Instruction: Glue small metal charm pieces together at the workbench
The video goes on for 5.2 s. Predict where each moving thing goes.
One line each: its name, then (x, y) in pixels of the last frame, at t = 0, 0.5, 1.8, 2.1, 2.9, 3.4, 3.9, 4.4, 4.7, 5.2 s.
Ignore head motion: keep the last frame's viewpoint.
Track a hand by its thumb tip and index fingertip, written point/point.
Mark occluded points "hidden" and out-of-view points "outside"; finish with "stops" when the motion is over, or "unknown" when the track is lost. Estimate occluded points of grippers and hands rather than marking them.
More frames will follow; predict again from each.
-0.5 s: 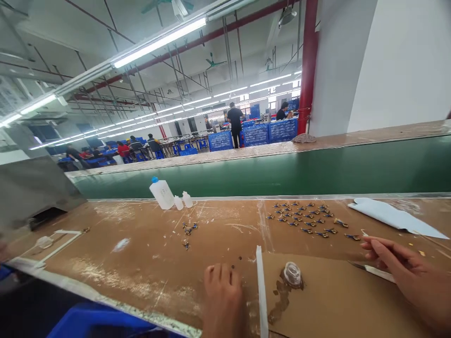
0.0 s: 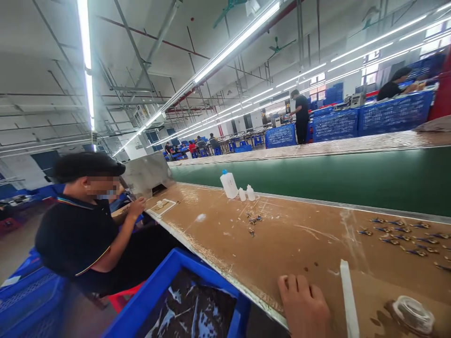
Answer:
small metal charm: (252, 232) (252, 232) hidden hidden (377, 272) (403, 279) (421, 285) (421, 285) (350, 268) (323, 283)
left hand: (319, 299)/(313, 286) (310, 292)/(314, 294) (252, 228)/(251, 233) (257, 231)/(257, 236) (383, 272)/(362, 267) (411, 282)/(385, 277) (426, 285)/(403, 286) (429, 288)/(401, 285) (362, 277)/(332, 266) (332, 286)/(310, 280)
right hand: (288, 282)/(280, 285) outside outside outside outside outside outside outside outside outside

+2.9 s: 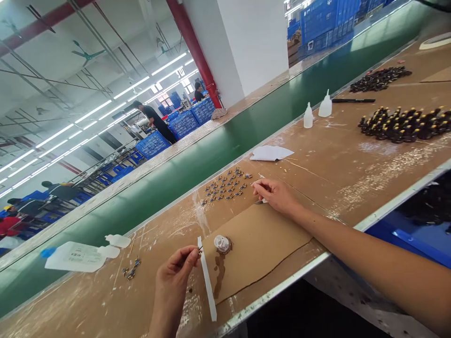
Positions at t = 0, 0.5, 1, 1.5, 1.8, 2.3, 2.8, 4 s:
small metal charm: (200, 251) (210, 241) (215, 237) (215, 237) (190, 264) (189, 292) (190, 290) (193, 286)
left hand: (197, 252)/(197, 253) (210, 242)/(207, 246) (214, 238)/(213, 244) (215, 239)/(213, 244) (192, 268)/(186, 272) (189, 293)/(184, 298) (191, 292)/(186, 297) (194, 290)/(190, 296)

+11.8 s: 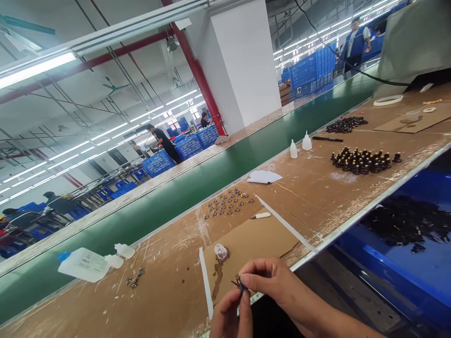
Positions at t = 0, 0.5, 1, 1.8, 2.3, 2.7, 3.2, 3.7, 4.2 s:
small metal charm: (240, 284) (251, 237) (256, 192) (264, 152) (262, 158) (269, 173) (270, 183) (264, 182) (266, 189)
right hand: (240, 279)/(241, 288) (251, 232)/(253, 240) (263, 188)/(263, 198) (270, 143)/(267, 154) (271, 152)/(268, 166) (281, 171)/(269, 175) (281, 182)/(271, 187) (270, 178)/(268, 191) (276, 176)/(271, 180)

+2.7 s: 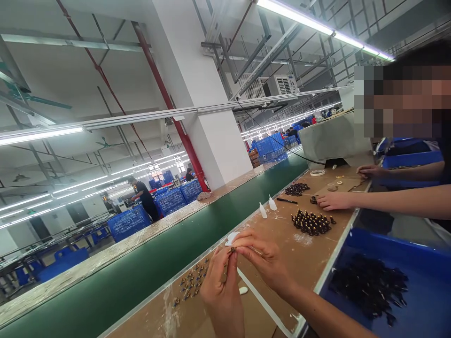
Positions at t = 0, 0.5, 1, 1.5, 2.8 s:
small metal charm: (232, 250) (234, 259) (230, 258) (231, 266) (232, 275)
left hand: (236, 256)/(234, 251) (236, 263)/(237, 260) (232, 263)/(228, 261) (232, 270)/(229, 271) (231, 277)/(231, 279)
right hand: (239, 248)/(231, 253) (241, 259)/(235, 264) (232, 255)/(234, 267) (235, 255)/(234, 257) (240, 264)/(235, 265)

